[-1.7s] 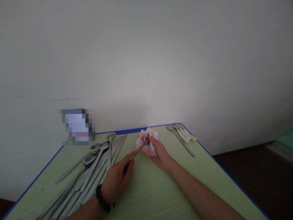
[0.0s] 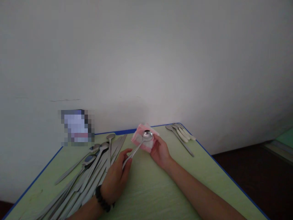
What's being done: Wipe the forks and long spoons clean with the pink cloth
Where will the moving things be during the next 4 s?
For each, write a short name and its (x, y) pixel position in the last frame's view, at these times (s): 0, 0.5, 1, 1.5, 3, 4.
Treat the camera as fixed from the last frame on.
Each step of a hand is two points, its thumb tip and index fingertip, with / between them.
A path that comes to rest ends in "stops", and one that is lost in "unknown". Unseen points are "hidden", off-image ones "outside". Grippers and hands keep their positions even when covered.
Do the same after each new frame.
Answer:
long metal spoon: (137, 149) (135, 148) (136, 150) (140, 154) (140, 160) (140, 160)
pink and white cloth: (145, 138) (143, 138) (142, 138) (146, 139) (145, 145) (146, 145)
left hand: (130, 157)/(132, 150) (132, 160)/(136, 161) (134, 163)/(138, 162) (138, 168)/(142, 164) (141, 168)/(144, 171) (141, 169)/(146, 165)
right hand: (154, 133)/(149, 129) (156, 132)/(148, 130) (147, 137)/(144, 135) (145, 138)/(144, 138) (144, 139)/(138, 149) (146, 137)/(140, 147)

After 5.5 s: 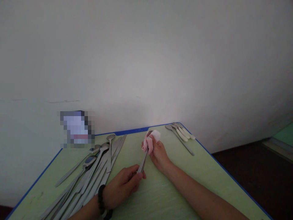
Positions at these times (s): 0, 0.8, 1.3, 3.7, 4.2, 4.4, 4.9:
long metal spoon: (145, 156) (144, 151) (143, 147) (140, 147) (139, 150) (137, 151) (137, 152)
pink and white cloth: (150, 142) (147, 142) (143, 147) (139, 150) (138, 152) (137, 154) (137, 154)
left hand: (144, 171)/(144, 180) (141, 162)/(137, 175) (140, 161)/(140, 170) (136, 157)/(134, 170) (141, 166)/(141, 175) (138, 170)/(136, 178) (136, 171)/(133, 182)
right hand: (150, 135)/(145, 139) (149, 135)/(142, 142) (143, 141)/(139, 148) (138, 148)/(133, 152) (136, 150)/(130, 156) (134, 153)/(130, 160) (133, 153)/(130, 160)

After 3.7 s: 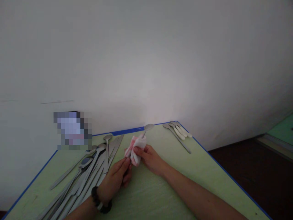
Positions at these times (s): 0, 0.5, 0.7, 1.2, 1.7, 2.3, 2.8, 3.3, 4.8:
long metal spoon: (136, 147) (136, 150) (134, 151) (134, 152) (135, 150) (138, 149) (136, 148) (137, 152) (136, 154)
left hand: (133, 157)/(131, 170) (138, 166)/(138, 175) (135, 170)/(134, 178) (133, 171)/(130, 182) (132, 171)/(131, 176) (132, 168)/(131, 174) (129, 167)/(129, 174) (132, 168)/(131, 174) (133, 166)/(133, 172)
right hand: (134, 148)/(129, 152) (132, 150)/(127, 156) (131, 153)/(127, 160) (130, 153)/(127, 160) (131, 150)/(127, 158) (137, 141)/(132, 149) (129, 154)/(127, 156) (139, 140)/(133, 146) (141, 138)/(136, 142)

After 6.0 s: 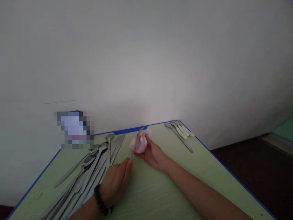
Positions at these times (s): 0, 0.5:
long metal spoon: (135, 149) (136, 157)
right hand: (146, 134)/(137, 138) (149, 132)/(142, 134)

